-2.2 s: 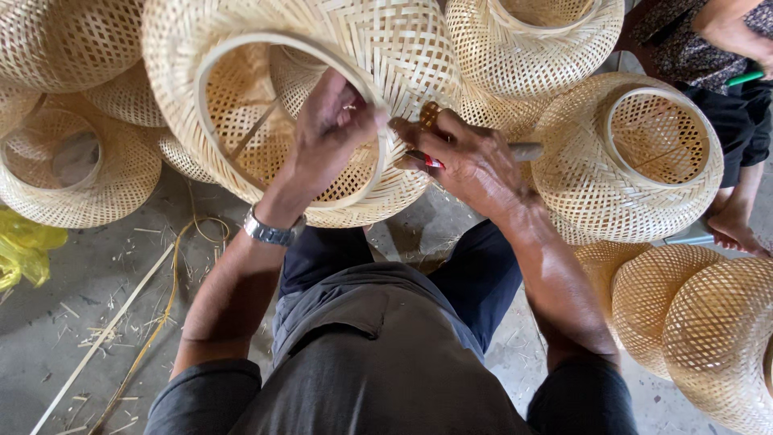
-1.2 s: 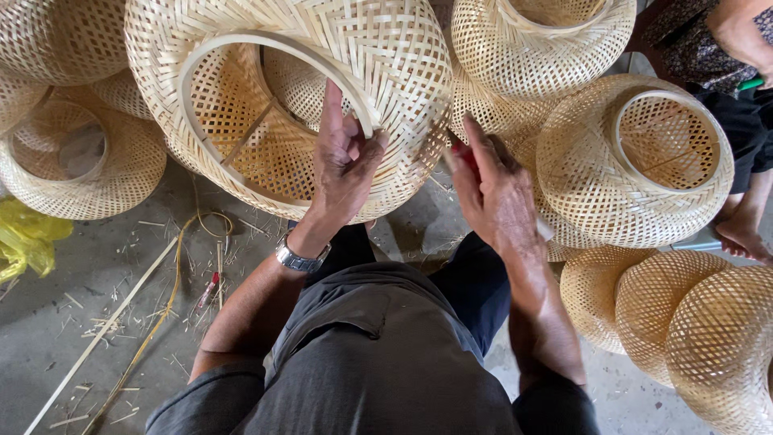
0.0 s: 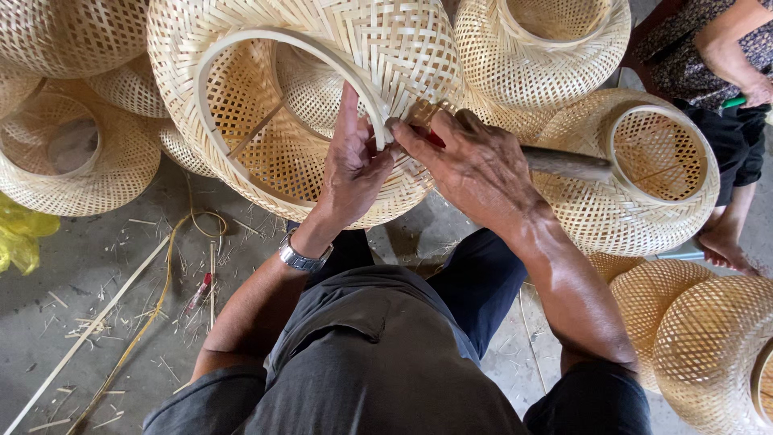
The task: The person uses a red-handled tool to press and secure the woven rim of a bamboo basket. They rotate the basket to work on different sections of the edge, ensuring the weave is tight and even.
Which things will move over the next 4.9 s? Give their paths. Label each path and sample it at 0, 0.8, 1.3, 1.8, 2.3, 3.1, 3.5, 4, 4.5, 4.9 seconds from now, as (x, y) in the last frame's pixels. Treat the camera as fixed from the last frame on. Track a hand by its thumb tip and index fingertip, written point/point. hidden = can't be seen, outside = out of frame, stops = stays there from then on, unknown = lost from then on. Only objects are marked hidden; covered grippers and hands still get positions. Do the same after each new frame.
round woven bamboo basket: (307, 89) (313, 94) (331, 88) (327, 85) (323, 87) (303, 88) (306, 94) (321, 91) stops
red-handled knife tool: (505, 153) (495, 143) (498, 155) (462, 161) (459, 165) (459, 181) (471, 181) (481, 212) (439, 231) (445, 231)
left hand: (391, 154)/(348, 78) (365, 137)/(368, 105) (358, 66)/(350, 53) (361, 70)/(351, 50) (370, 83)/(354, 67) (361, 102)/(331, 44) (384, 139)/(321, 80) (400, 151)/(343, 90) (400, 158)/(345, 97) (403, 153)/(348, 95)
right hand: (432, 154)/(398, 127) (436, 123)/(462, 56) (436, 126)/(496, 93) (424, 150)/(437, 120) (415, 152)/(429, 128) (416, 162)/(423, 152) (421, 166)/(457, 125) (469, 225)/(454, 164) (413, 224)/(419, 148) (418, 219)/(417, 157)

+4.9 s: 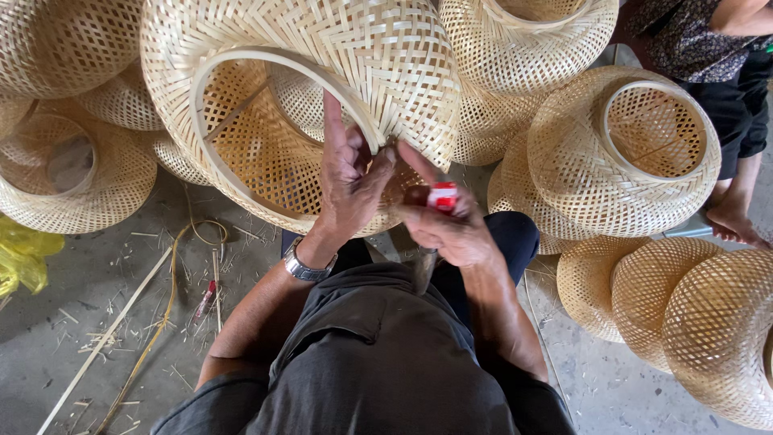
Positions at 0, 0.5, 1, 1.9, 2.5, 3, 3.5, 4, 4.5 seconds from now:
round woven bamboo basket: (300, 94) (302, 98) (309, 100) (300, 85) (316, 79) (284, 78) (303, 92) (328, 93) (334, 102)
red-handled knife tool: (435, 225) (466, 189) (460, 201) (480, 141) (475, 141) (476, 149) (462, 157) (479, 202) (483, 236)
left hand: (389, 148)/(326, 92) (377, 143)/(308, 85) (361, 120)/(358, 112) (361, 125)/(369, 97) (290, 76)/(313, 55) (340, 67)/(341, 43) (352, 94)/(361, 86) (396, 153)/(390, 139) (407, 167)/(408, 147)
right hand: (407, 215)/(403, 151) (420, 183)/(458, 132) (412, 168)/(443, 131) (426, 137)/(475, 76) (411, 144)/(481, 79) (443, 136)/(486, 100) (409, 154)/(465, 84) (468, 162)/(479, 132) (496, 211)/(476, 195)

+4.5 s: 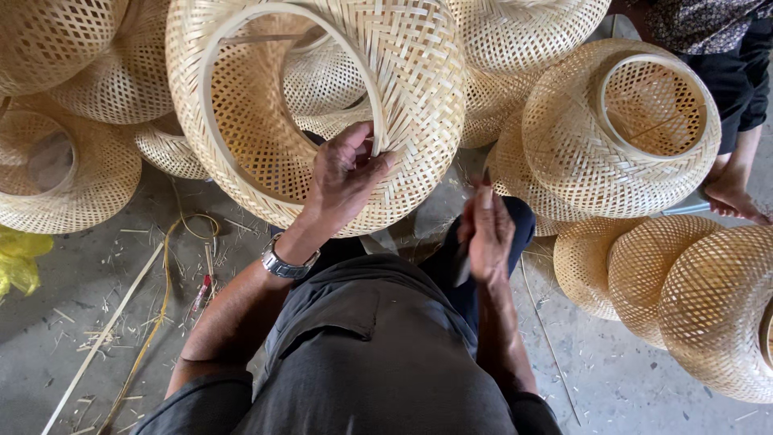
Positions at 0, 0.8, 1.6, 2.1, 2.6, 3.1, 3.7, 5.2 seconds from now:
round woven bamboo basket: (315, 91) (295, 97) (281, 95) (286, 86) (301, 89) (293, 84) (261, 63) (264, 82)
red-handled knife tool: (476, 224) (464, 202) (456, 207) (449, 220) (476, 142) (477, 158) (463, 161) (459, 193)
left hand: (394, 156)/(394, 135) (399, 162)/(398, 142) (394, 157)/(396, 129) (375, 145)/(381, 122) (346, 127)/(365, 145) (359, 67)/(354, 40) (346, 73)/(343, 40) (376, 138)/(337, 91)
right hand: (488, 197)/(468, 182) (436, 187)/(444, 155) (421, 185)/(433, 155) (420, 199)/(422, 182) (431, 142)/(460, 67) (421, 136)/(464, 78) (421, 123)/(455, 81) (431, 166)/(435, 131)

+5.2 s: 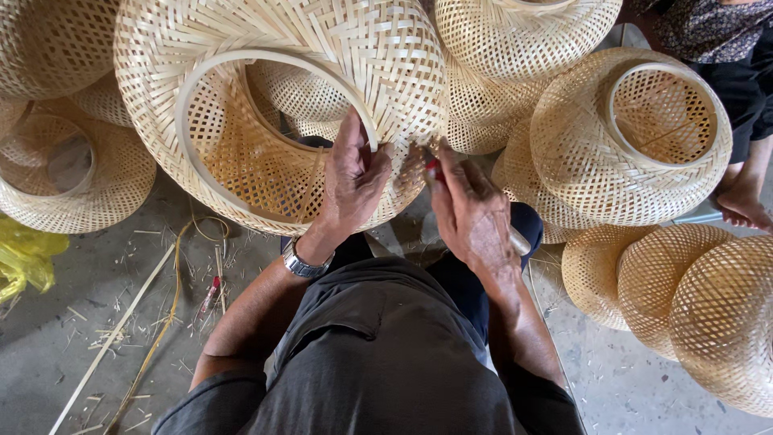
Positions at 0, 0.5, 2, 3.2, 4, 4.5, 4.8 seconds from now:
round woven bamboo basket: (280, 94) (281, 98) (314, 113) (272, 51) (304, 72) (307, 72) (305, 79)
red-handled knife tool: (469, 202) (457, 198) (470, 195) (458, 159) (450, 182) stops
left hand: (387, 147)/(351, 103) (379, 152)/(355, 103) (362, 175)/(355, 167) (362, 109)/(364, 70) (323, 81)/(330, 56) (318, 83)/(322, 53) (351, 126)/(337, 66)
right hand: (441, 175)/(445, 140) (419, 175)/(432, 145) (425, 194)/(464, 131) (424, 135)/(441, 91) (426, 157)/(440, 119) (426, 155)/(438, 120) (422, 161)/(443, 120)

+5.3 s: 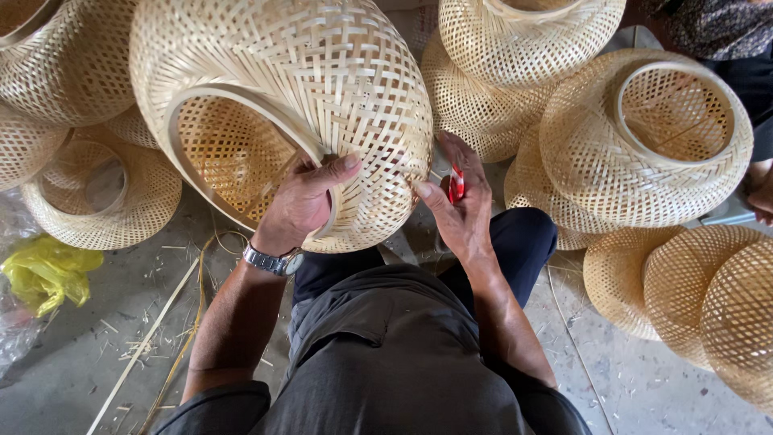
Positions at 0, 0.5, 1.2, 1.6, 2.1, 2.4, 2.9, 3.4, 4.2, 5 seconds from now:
round woven bamboo basket: (283, 116) (283, 117) (308, 111) (315, 109) (328, 113) (300, 99) (280, 95) (284, 95) (272, 85) (315, 95)
red-handled knife tool: (454, 193) (451, 170) (473, 122) (484, 175) (493, 194) (500, 183) (516, 154) (503, 180) (489, 198) (485, 148)
left hand: (356, 163)/(363, 122) (354, 161)/(361, 130) (399, 181)/(407, 163) (414, 183)/(422, 168) (313, 116)/(314, 99) (330, 89)/(325, 74) (348, 84)/(345, 56) (355, 84)/(351, 54) (360, 116)/(353, 103) (386, 156)/(382, 133)
right hand: (418, 184)/(445, 134) (402, 159)/(433, 118) (427, 152)/(462, 124) (452, 180)/(466, 100) (463, 196)/(486, 125) (506, 166)/(500, 121) (432, 157)/(430, 93) (440, 156)/(413, 127) (482, 114)/(476, 95) (437, 138)/(461, 81)

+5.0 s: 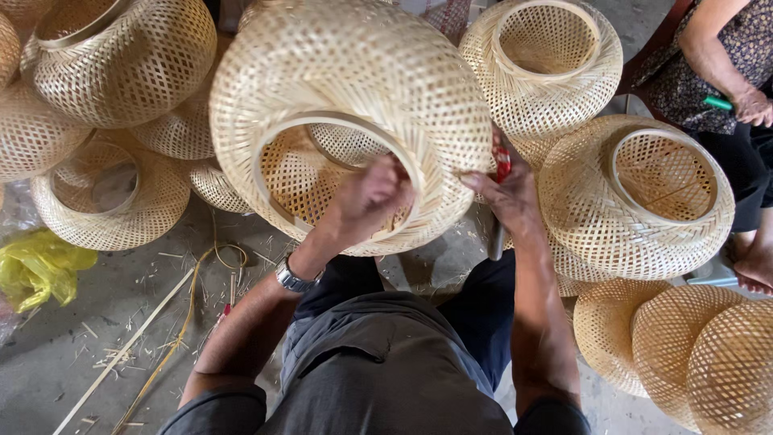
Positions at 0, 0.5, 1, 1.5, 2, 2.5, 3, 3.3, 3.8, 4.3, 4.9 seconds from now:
round woven bamboo basket: (350, 126) (379, 123) (442, 124) (430, 123) (416, 95) (397, 98) (395, 102) (395, 106) (403, 108) (414, 98) (442, 148)
red-handled knife tool: (500, 187) (497, 247) (461, 286) (490, 248) (522, 215) (526, 211) (532, 196) (533, 188) (530, 188) (516, 202) (501, 246)
left hand: (410, 186)/(407, 165) (430, 135)/(422, 131) (397, 113)/(421, 125) (280, 101)/(333, 61) (247, 98)/(290, 74) (244, 109)/(277, 82) (248, 108)/(277, 89) (253, 105)/(287, 87) (253, 99)/(291, 85) (270, 121)/(285, 87) (345, 165)/(343, 120)
right hand: (458, 175)/(482, 126) (490, 212)/(493, 193) (476, 246)/(462, 244) (529, 204)/(504, 193) (521, 191)/(525, 174) (527, 176)/(517, 172) (537, 151)/(517, 166) (537, 139)/(518, 154) (546, 128)/(534, 150) (531, 150)/(519, 156) (521, 213)/(500, 210)

